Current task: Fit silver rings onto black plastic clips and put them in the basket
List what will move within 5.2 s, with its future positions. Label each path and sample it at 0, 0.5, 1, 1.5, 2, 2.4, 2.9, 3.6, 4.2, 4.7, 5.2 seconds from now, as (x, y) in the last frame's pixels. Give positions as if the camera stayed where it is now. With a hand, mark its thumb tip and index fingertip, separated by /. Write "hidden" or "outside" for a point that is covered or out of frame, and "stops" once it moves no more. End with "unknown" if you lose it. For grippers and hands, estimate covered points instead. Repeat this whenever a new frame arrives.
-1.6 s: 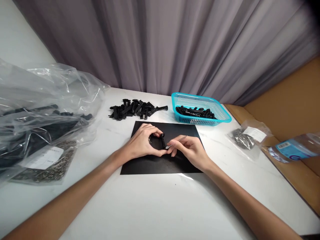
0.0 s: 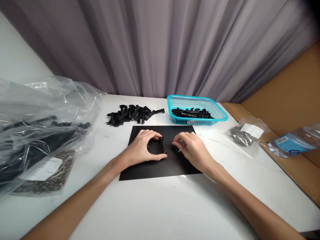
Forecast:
black plastic clip: (162, 145) (162, 148) (164, 150) (165, 151) stops
small silver metal piece: (180, 150) (177, 145) (179, 147) (170, 146) (175, 143) (174, 142) (172, 143) (167, 143) (164, 143) stops
left hand: (166, 157)/(162, 140) (166, 160)/(164, 141) (166, 161)/(166, 141) (166, 164)/(167, 143) (167, 164)/(165, 144) (167, 165)/(166, 144) (168, 166)/(165, 144) stops
right hand: (175, 141)/(175, 144) (173, 144)/(169, 144) (174, 144)/(172, 147) (171, 145)/(170, 145) (174, 141)/(174, 140) (176, 141)/(171, 143) (174, 142)/(174, 144) (170, 143)/(169, 144) (167, 142)/(167, 144) stops

